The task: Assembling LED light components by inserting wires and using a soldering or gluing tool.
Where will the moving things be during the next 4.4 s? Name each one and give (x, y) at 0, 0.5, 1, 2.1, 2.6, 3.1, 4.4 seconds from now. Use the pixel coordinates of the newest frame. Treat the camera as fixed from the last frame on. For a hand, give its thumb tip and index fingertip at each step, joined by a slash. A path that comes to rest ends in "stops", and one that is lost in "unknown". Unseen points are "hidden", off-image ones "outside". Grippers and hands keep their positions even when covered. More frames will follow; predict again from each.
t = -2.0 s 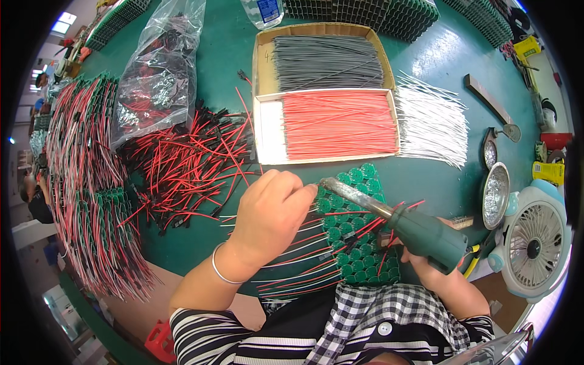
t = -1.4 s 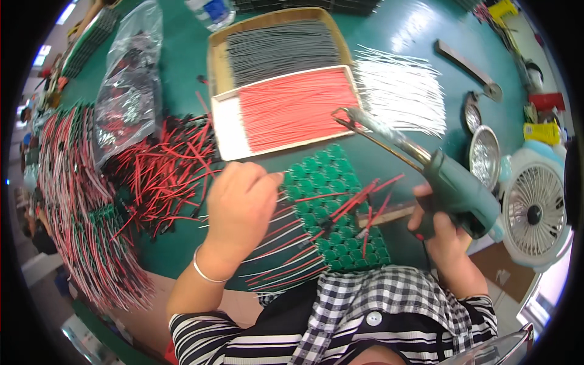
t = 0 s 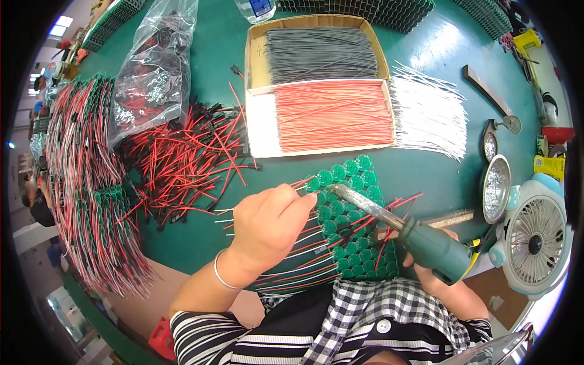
green soldering gun: (422, 241) (415, 240) (423, 238) (412, 238) (411, 239) (505, 232) (479, 223)
left hand: (299, 206)/(309, 200) (299, 205)/(309, 199) (298, 205)/(308, 200) (302, 200)/(311, 197) (302, 200)/(310, 196) (296, 187)/(301, 187) (328, 205)/(340, 187)
right hand: (407, 257)/(394, 239) (402, 258)/(396, 239) (405, 256)/(399, 238) (404, 256)/(394, 243) (398, 258)/(393, 238) (484, 244)/(489, 219) (467, 235)/(466, 214)

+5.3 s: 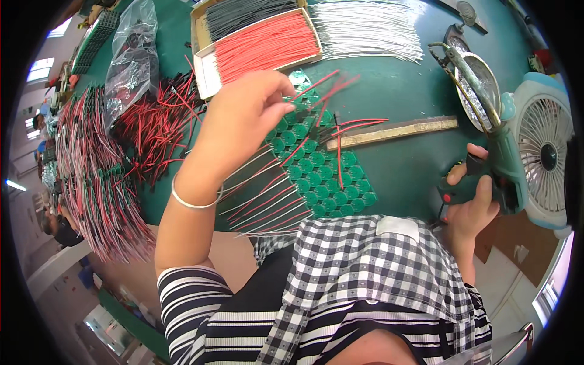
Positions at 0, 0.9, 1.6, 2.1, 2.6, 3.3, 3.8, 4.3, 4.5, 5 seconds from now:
green soldering gun: (504, 155) (456, 160) (409, 185) (407, 187) (413, 186) (404, 185) (427, 187) (506, 163) (505, 168) (498, 158)
red and black connector wire: (310, 88) (266, 128) (272, 129) (274, 129) (274, 127) (274, 127) (271, 127) hidden hidden hidden
left hand: (285, 108)/(284, 94) (258, 127)/(252, 120) (272, 151)/(275, 142) (274, 152)/(276, 144) (274, 149)/(275, 142) (274, 145)/(274, 142) (272, 144)/(271, 142) (290, 130)/(284, 124) (319, 131)/(304, 126) (303, 162)/(293, 155)
right hand: (486, 176)/(486, 145) (436, 181)/(420, 167) (395, 208)/(395, 203) (391, 208)/(400, 204) (399, 208)/(396, 199) (394, 205)/(393, 193) (404, 212)/(399, 193) (496, 185)/(484, 148) (495, 187)/(480, 153) (482, 182)/(476, 150)

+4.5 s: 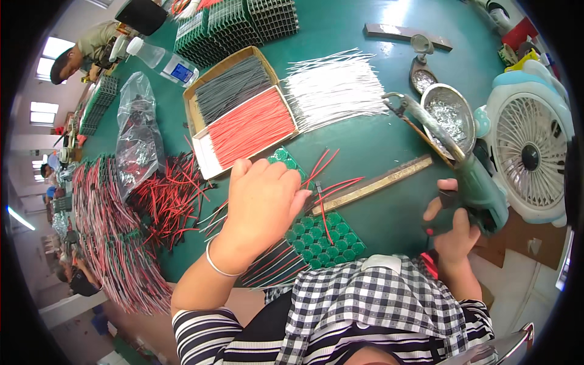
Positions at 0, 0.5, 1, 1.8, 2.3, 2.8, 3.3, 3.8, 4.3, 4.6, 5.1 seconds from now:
green soldering gun: (474, 182) (466, 176) (465, 174) (471, 172) (444, 193) (404, 231) (393, 230) (388, 231) (393, 232) (395, 230) (385, 231)
red and black connector wire: hidden hidden (322, 174) (340, 183) (275, 199) stops
left hand: (303, 193)/(290, 192) (296, 220)/(286, 215) (255, 197)/(269, 183) (326, 215)/(335, 210) (260, 210)/(262, 203) (280, 223)/(279, 216) (280, 223)/(280, 215) (280, 221)/(279, 214) stops
right hand: (465, 204)/(450, 176) (452, 204)/(445, 175) (453, 200)/(444, 172) (461, 195)/(452, 171) (431, 223)/(424, 194) (388, 248)/(384, 234) (384, 246)/(386, 243) (380, 247)/(383, 239) (382, 248)/(380, 239) (392, 252)/(382, 241) (379, 249)/(377, 237)

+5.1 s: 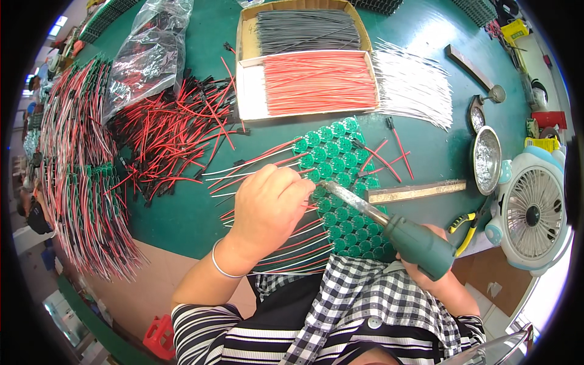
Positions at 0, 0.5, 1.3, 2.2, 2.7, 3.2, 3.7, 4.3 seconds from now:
green soldering gun: (407, 236) (437, 231) (410, 245) (412, 246) (405, 247) (438, 233) (477, 221) (476, 230)
red and black connector wire: (305, 172) (299, 173) (289, 175) stops
red and black connector wire: (378, 158) (378, 158) (378, 158) (378, 158) (378, 158) (378, 158) (378, 158) (399, 154)
left hand: (299, 195)/(308, 189) (309, 205)/(314, 189) (305, 209)/(314, 204) (305, 208)/(314, 204) (308, 206)/(314, 204) (304, 204)/(311, 188) (314, 202)/(322, 142) (383, 144)/(386, 139)
right hand: (398, 252)/(397, 240) (416, 247)/(411, 237) (404, 256)/(400, 248) (400, 256)/(400, 248) (399, 262)/(395, 249) (417, 251)/(413, 232) (464, 244)/(459, 209) (462, 251)/(459, 219)

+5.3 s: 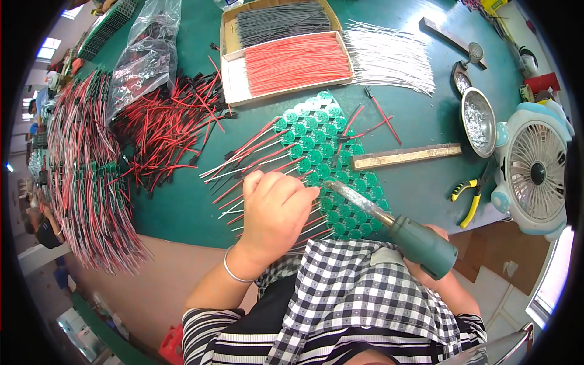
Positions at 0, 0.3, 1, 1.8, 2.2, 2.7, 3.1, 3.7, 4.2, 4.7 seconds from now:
green soldering gun: (412, 237) (409, 236) (417, 235) (409, 233) (458, 215) (499, 202) (487, 209) (418, 240) (414, 238) (421, 239)
red and black connector wire: (384, 116) (384, 116) (384, 116) (384, 116) (384, 116) (387, 127) (357, 149) (305, 185) stops
left hand: (305, 197)/(313, 194) (307, 197)/(314, 194) (308, 194)/(314, 192) (308, 193)/(316, 188) (305, 195)/(312, 189) (377, 120)/(381, 116) (381, 118)/(383, 114) (306, 204)/(315, 200) (311, 201)/(320, 198) (310, 201)/(319, 198)
right hand: (401, 251)/(396, 239) (400, 251)/(397, 240) (404, 249)/(403, 241) (400, 255)/(398, 240) (432, 237)/(427, 211) (483, 222)/(484, 191) (470, 229)/(466, 196) (406, 251)/(402, 242) (402, 256)/(398, 243) (404, 253)/(403, 240)

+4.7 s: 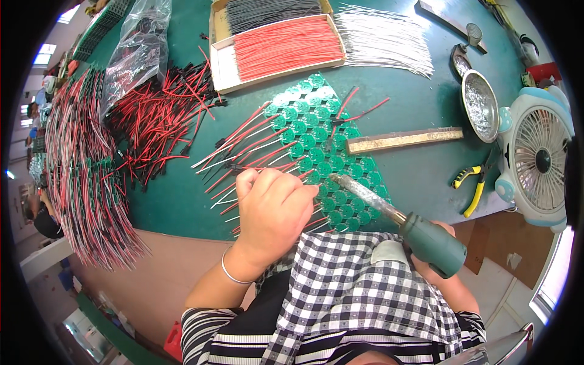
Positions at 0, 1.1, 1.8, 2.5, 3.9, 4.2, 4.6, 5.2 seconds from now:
green soldering gun: (422, 235) (474, 209) (483, 198) (476, 196) (414, 240) stops
pair of red and black connector wires: (343, 116) (343, 116) (343, 116) (329, 82) hidden (312, 182) stops
left hand: (304, 195)/(312, 191) (319, 177)/(323, 168) (356, 88)/(338, 80) (326, 97)/(317, 82) unknown
right hand: (404, 250)/(404, 237) (454, 231)/(447, 200) (468, 220)/(463, 190) (462, 218)/(457, 187) (400, 247)/(402, 231) (406, 250)/(406, 228) (399, 250)/(408, 223) (403, 245)/(409, 223)

